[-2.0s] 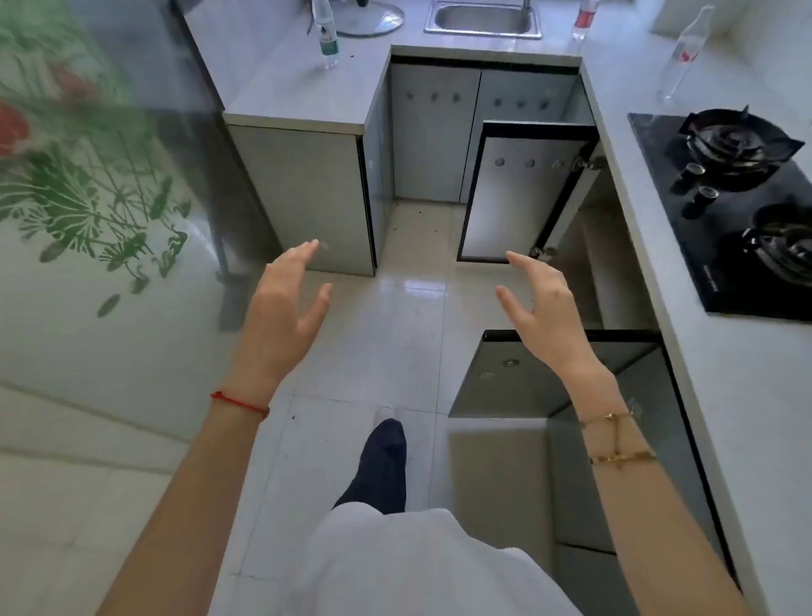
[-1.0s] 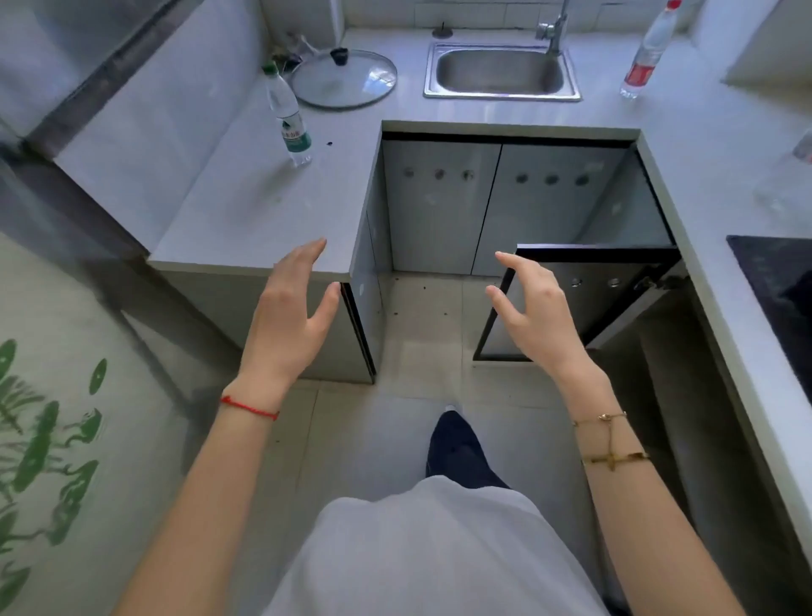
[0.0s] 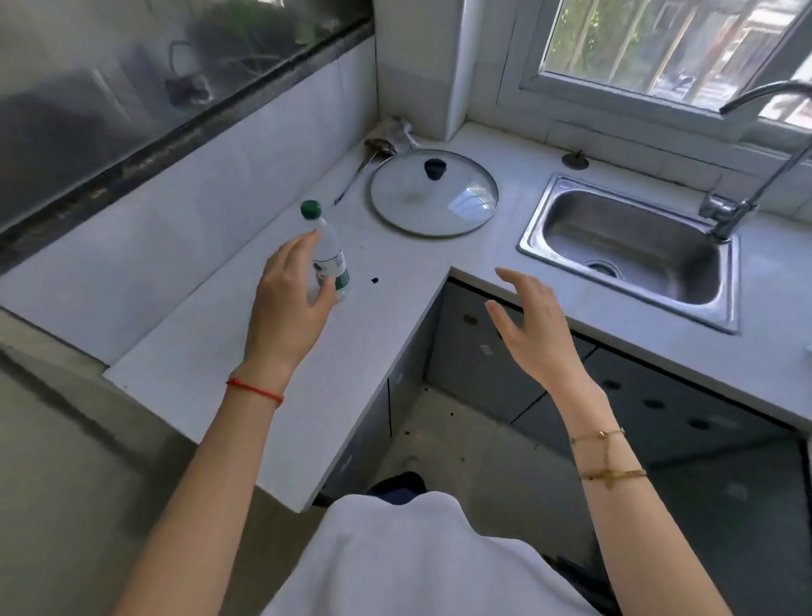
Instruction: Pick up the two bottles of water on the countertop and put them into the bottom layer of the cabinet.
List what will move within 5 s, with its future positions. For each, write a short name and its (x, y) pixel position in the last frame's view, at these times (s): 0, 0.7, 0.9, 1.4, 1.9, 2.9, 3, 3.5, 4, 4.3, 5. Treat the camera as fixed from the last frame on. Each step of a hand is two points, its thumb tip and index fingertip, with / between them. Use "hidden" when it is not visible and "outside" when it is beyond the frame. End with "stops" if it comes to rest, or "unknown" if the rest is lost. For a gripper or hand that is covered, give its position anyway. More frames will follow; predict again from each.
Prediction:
green-capped water bottle: (326, 251) (329, 259) (333, 256) (461, 248) (646, 256) (791, 261) (790, 260) (761, 293) (734, 394) (744, 511) outside
red-capped water bottle: outside outside outside outside outside outside outside outside (744, 489) outside outside
left hand: (328, 275)/(317, 232) (324, 223)/(321, 200) (327, 220)/(335, 207) (470, 211)/(484, 195) (678, 227)/(699, 212) outside outside (793, 272)/outside (768, 376)/outside (786, 507)/outside outside
right hand: (491, 302)/(497, 270) (456, 220)/(459, 195) (463, 215)/(467, 190) (576, 245)/(590, 223) (804, 295)/outside outside outside outside (799, 486)/outside outside outside

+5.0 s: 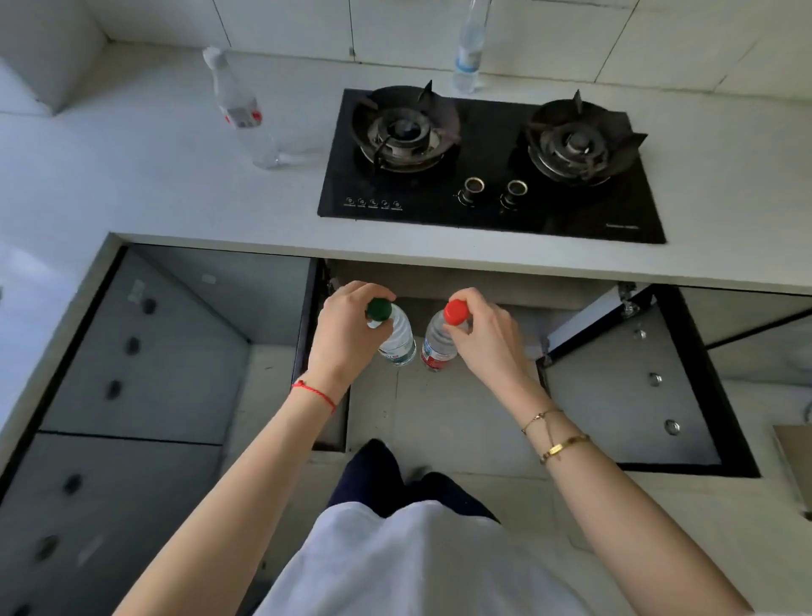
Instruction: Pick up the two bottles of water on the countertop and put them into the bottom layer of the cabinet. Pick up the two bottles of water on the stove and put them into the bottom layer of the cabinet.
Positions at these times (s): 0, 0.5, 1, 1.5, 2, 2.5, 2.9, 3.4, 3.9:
green-capped water bottle: (393, 334) (392, 320) (380, 318) stops
red-capped water bottle: (443, 338) (415, 322) (396, 321) stops
left hand: (382, 321)/(390, 298) (387, 314)/(390, 302) (379, 316)/(380, 306) (381, 311)/(381, 303) (381, 321)/(377, 305) (383, 322)/(377, 299) (384, 328)/(372, 292) (359, 287)/(340, 243) (279, 117)/(251, 75)
right hand: (450, 326)/(455, 308) (418, 315)/(418, 305) (396, 319)/(400, 310) (394, 310)/(396, 307) (401, 320)/(404, 308) (436, 323)/(441, 298) (480, 327)/(488, 290) (482, 278)/(489, 238) (404, 118)/(409, 81)

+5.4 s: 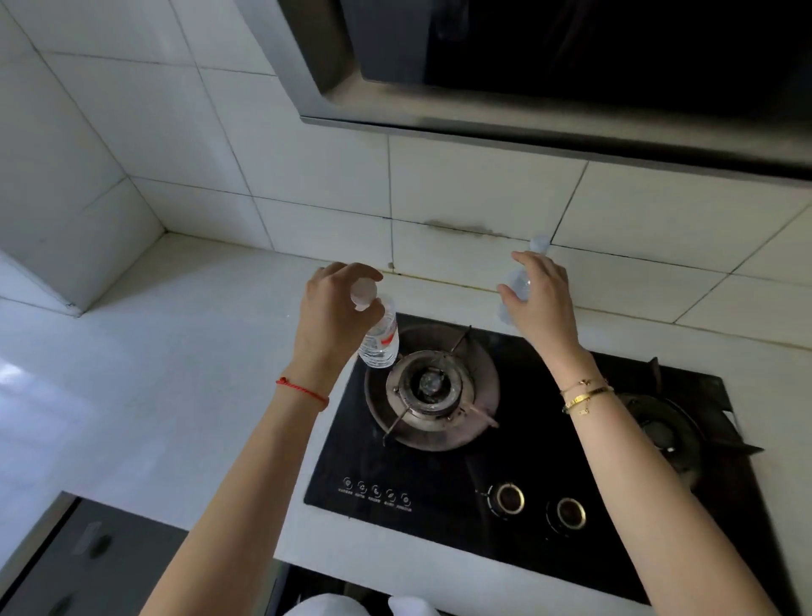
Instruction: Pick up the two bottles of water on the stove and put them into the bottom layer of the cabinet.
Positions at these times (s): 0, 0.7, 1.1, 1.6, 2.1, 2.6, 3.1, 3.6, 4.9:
white-capped water bottle: (376, 326) (461, 339) (460, 372) (446, 559) outside outside outside (435, 574) (432, 552)
blue-labelled water bottle: (520, 285) (514, 293) (533, 317) (546, 515) outside outside outside (457, 573) (456, 560)
left hand: (373, 305)/(379, 278) (480, 318)/(487, 292) (480, 356)/(488, 328) (458, 602)/(472, 560) outside outside outside (436, 581)/(436, 570) outside
right hand: (502, 286)/(515, 256) (536, 264)/(539, 248) (567, 295)/(568, 276) (590, 569)/(599, 540) outside outside outside (457, 585)/(460, 572) outside

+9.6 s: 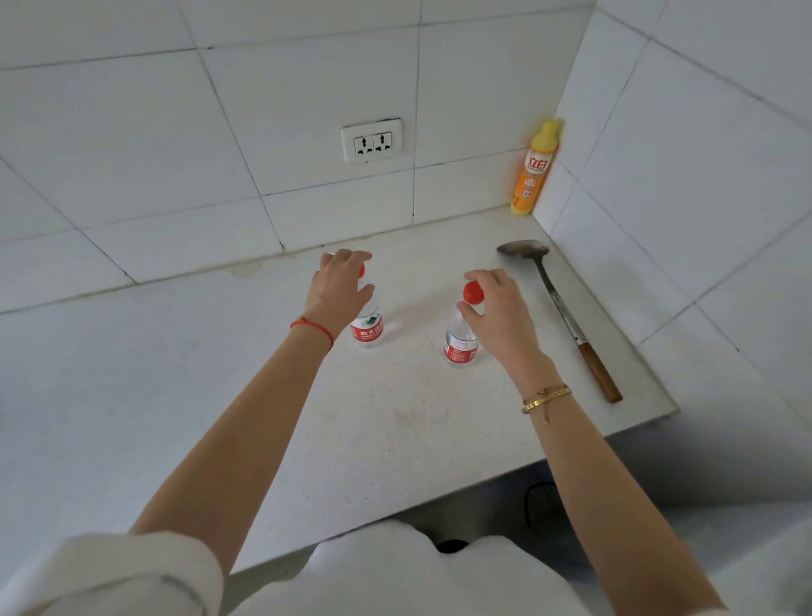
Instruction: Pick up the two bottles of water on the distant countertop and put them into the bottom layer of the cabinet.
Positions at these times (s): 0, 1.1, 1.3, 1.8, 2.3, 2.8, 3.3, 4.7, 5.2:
red-capped water bottle: (365, 309) (310, 515) outside outside hidden hidden hidden outside outside
red-capped water bottle: (464, 326) (426, 469) (414, 577) outside hidden hidden outside outside outside
left hand: (364, 285)/(365, 255) (290, 544)/(303, 509) outside outside unknown
right hand: (462, 303)/(467, 276) (425, 474)/(417, 446) (412, 607)/(399, 583) outside unknown

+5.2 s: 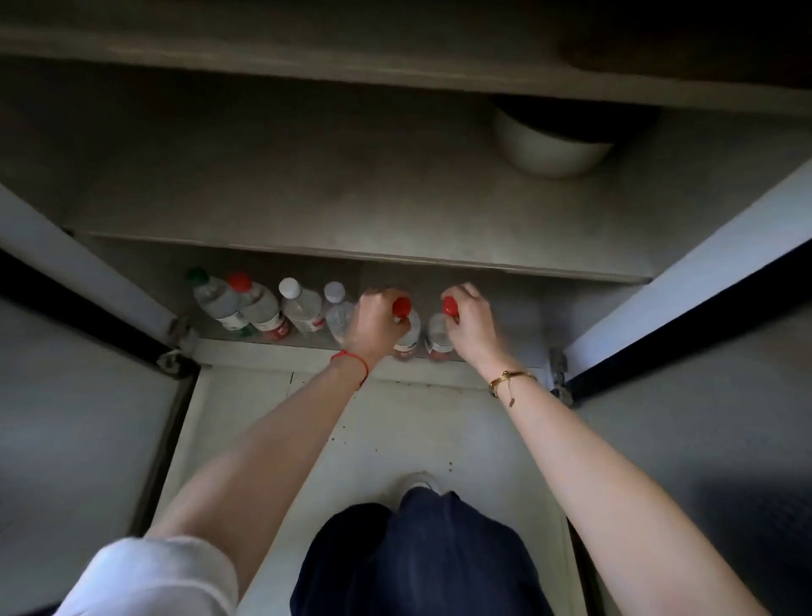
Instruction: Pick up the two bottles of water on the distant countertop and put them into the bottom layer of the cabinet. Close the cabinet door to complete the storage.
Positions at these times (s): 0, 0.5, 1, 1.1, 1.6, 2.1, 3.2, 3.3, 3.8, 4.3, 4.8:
red-capped water bottle: (405, 328) (405, 332) (379, 381) stops
red-capped water bottle: (441, 329) (440, 338) (426, 393) stops
grey cabinet door with black trim: (70, 425) (70, 425) (70, 425) (70, 425) (70, 425) (70, 425) (42, 396) (70, 376) (100, 304) (34, 301) outside
left hand: (400, 318)/(406, 299) (404, 322)/(406, 289) (314, 383)/(306, 339) (261, 407)/(245, 360) outside unknown
right hand: (449, 318)/(444, 302) (442, 323)/(445, 293) (367, 336)/(372, 294) (312, 345)/(313, 297) unknown

